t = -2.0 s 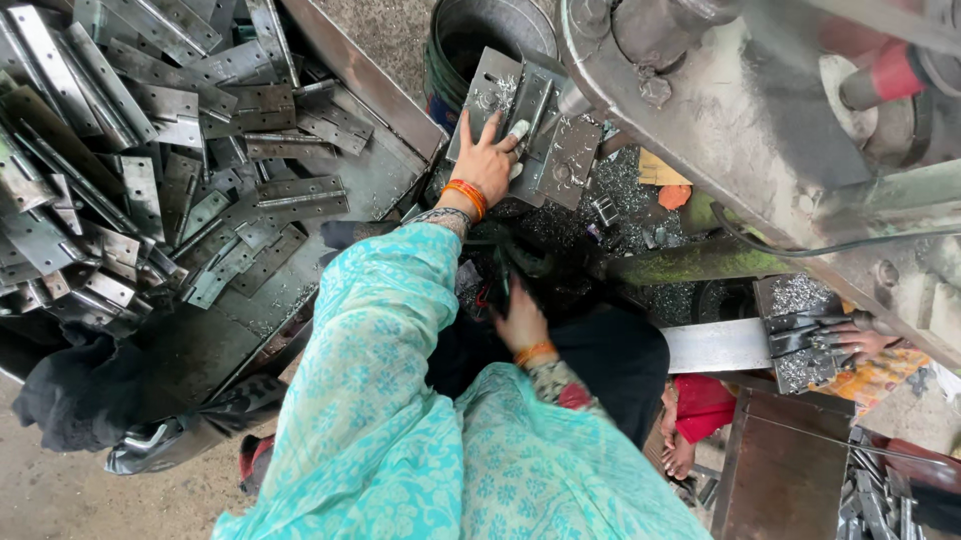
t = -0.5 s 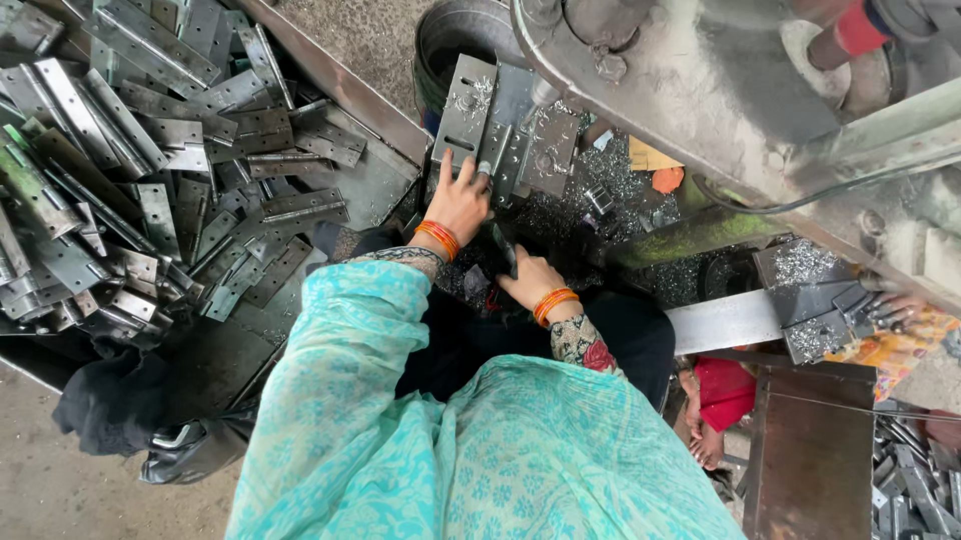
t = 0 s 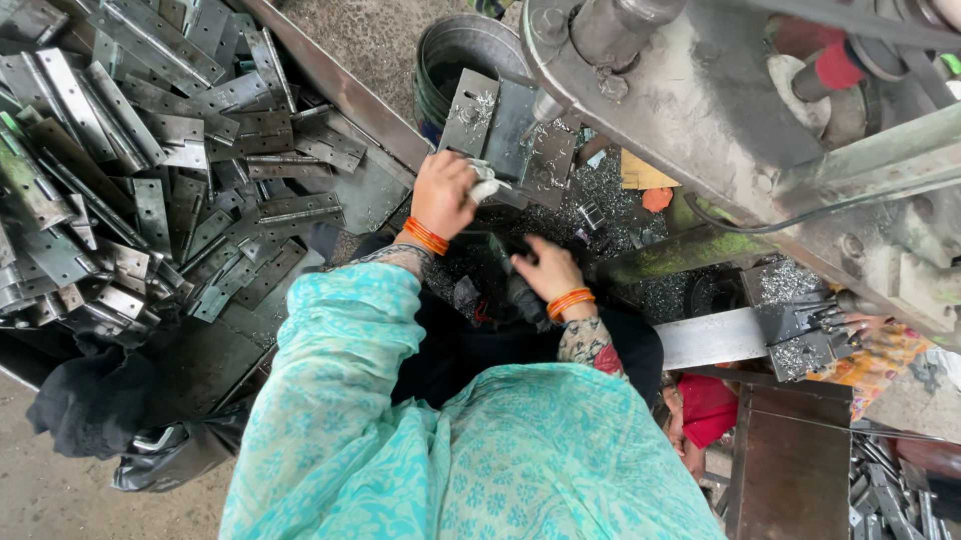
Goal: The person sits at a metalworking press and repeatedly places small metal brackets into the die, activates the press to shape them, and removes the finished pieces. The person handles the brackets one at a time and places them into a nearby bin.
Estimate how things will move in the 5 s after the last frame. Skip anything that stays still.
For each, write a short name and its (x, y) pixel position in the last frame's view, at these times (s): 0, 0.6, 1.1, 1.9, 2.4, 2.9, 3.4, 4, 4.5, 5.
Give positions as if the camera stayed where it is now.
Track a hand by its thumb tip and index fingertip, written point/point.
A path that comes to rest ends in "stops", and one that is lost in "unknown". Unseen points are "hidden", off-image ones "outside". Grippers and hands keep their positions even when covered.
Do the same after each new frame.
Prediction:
steel hinge with holes: (495, 186) (504, 178) (503, 157) (504, 137) (509, 129) (514, 122) (503, 112) (510, 100) stops
steel hinge with holes: (299, 212) (299, 212) (299, 212) (299, 212) (299, 212) (299, 212) (299, 212) (280, 188) (302, 178) (487, 174)
dark metal press lever: (518, 262) (503, 261) (502, 278) (488, 294) (490, 291) (503, 287) (501, 276) (494, 259) (498, 259) (501, 270)
left hand: (478, 194)/(472, 181) (486, 180)/(479, 150) (485, 205)/(486, 184) (496, 180)/(489, 170) (503, 171)/(497, 165) (506, 171)/(497, 157) (479, 164)/(473, 151) (303, 216)/(307, 204) (309, 193)/(301, 170) (479, 162)/(478, 140)
right hand: (514, 259)/(527, 234) (514, 221)/(514, 204) (493, 307)/(514, 264) (481, 317)/(505, 278) (483, 318)/(507, 281) (496, 308)/(512, 277) (496, 302)/(509, 269) (492, 287)/(507, 254) stops

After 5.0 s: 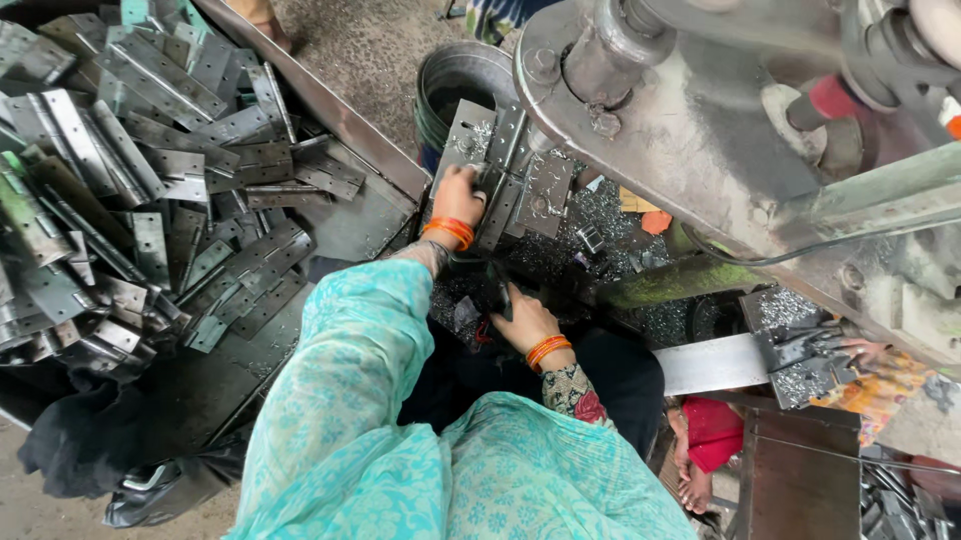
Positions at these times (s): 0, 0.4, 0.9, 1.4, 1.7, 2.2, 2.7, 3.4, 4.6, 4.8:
steel hinge with holes: (488, 202) (497, 198) (509, 179) (508, 162) (506, 157) (512, 149) (512, 140) (503, 174) (497, 205) (496, 198)
dark metal press lever: (502, 295) (501, 297) (495, 317) (502, 307) (492, 309) (492, 314) (504, 303) (503, 289) stops
left hand: (480, 189)/(480, 168) (486, 248)/(483, 221) (490, 224)/(492, 209) (494, 201)/(492, 193) (495, 202)/(493, 191) (505, 191)/(503, 185) (510, 185)/(501, 174) (492, 224)/(484, 212) (479, 194)/(474, 173) (483, 214)/(481, 197)
right hand: (494, 317)/(511, 280) (492, 320)/(511, 283) (487, 337)/(508, 302) (495, 325)/(514, 291) (488, 334)/(510, 300) (485, 335)/(505, 305) (495, 324)/(513, 293) (495, 311)/(511, 284) (517, 247)/(519, 229) (489, 251)/(492, 227)

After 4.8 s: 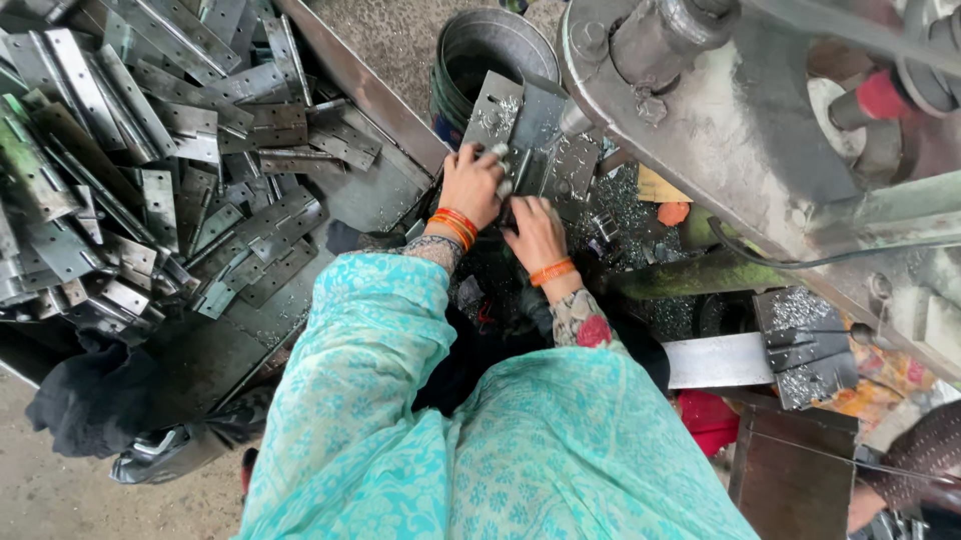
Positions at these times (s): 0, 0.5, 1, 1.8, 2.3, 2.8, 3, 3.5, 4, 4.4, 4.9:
steel hinge with holes: (522, 177) (527, 164) (525, 152) (527, 145) (532, 132) (536, 123) (538, 119) (543, 112) (535, 98) stops
steel hinge with holes: (281, 222) (281, 222) (281, 222) (281, 222) (281, 222) (281, 222) (281, 222) (281, 222) (281, 222) (294, 226) (323, 181)
dark metal press lever: (515, 273) (520, 283) (517, 281) (516, 285) (519, 279) (505, 293) (519, 276) (505, 293) (501, 262) (499, 264) (509, 265)
left hand: (505, 192)/(504, 174) (504, 207)/(508, 184) (508, 191)/(506, 178) (515, 188)/(511, 179) (515, 181)/(514, 174) (520, 180)/(518, 164) (522, 179)/(516, 165) (523, 170)/(514, 150) (292, 227)/(287, 217) (292, 243)/(271, 207) (329, 182)/(303, 160)
right hand: (509, 232)/(514, 207) (507, 307)/(530, 265) (505, 306)/(527, 265) (505, 308)/(527, 272) (508, 306)/(529, 272) (496, 314)/(520, 277) (510, 302)/(529, 268) (499, 318)/(521, 280) (500, 286)/(515, 260) stops

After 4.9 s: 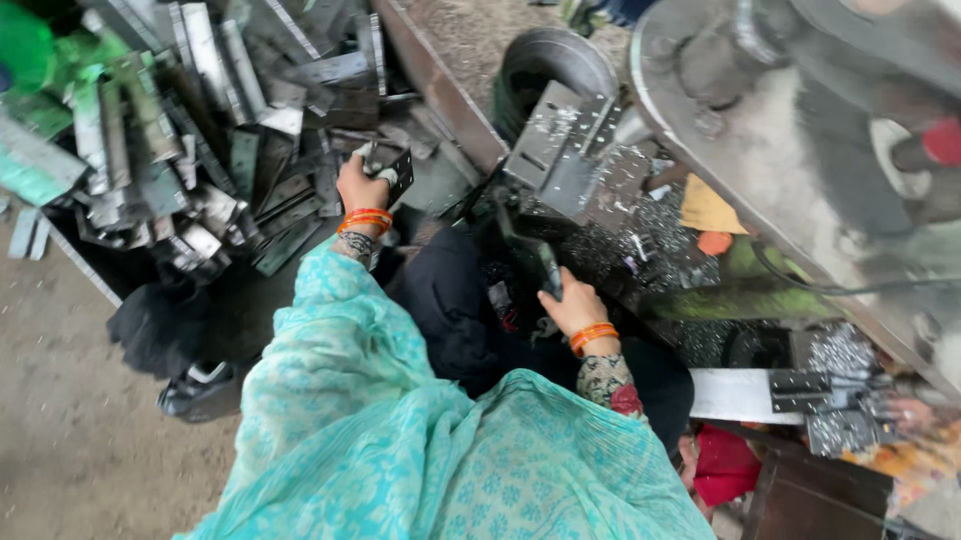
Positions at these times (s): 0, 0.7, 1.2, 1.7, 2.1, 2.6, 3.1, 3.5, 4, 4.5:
steel hinge with holes: (387, 174) (563, 183) (570, 174) (576, 155) (578, 149) (587, 148) (591, 148) (588, 144) (593, 134) (562, 178)
dark metal press lever: (551, 272) (554, 281) (532, 304) (535, 301) (549, 283) (546, 294) (534, 305) (550, 293) (536, 300) (551, 277)
left hand: (393, 175)/(374, 152) (551, 218)/(560, 209) (553, 215)/(568, 200) (557, 196)/(556, 186) (560, 189)/(559, 183) (571, 186)/(568, 176) (567, 192)/(565, 182) (570, 187)/(570, 168) (574, 177)/(569, 162) (538, 222)/(536, 211)
right hand: (541, 296)/(559, 272) (539, 300)/(563, 271) (518, 325)/(546, 291) (522, 319)/(549, 288) (536, 309)/(559, 282) (533, 311)/(559, 281) (519, 324)/(547, 294) (538, 314)/(560, 286) (526, 321)/(551, 291) (536, 298)/(558, 271)

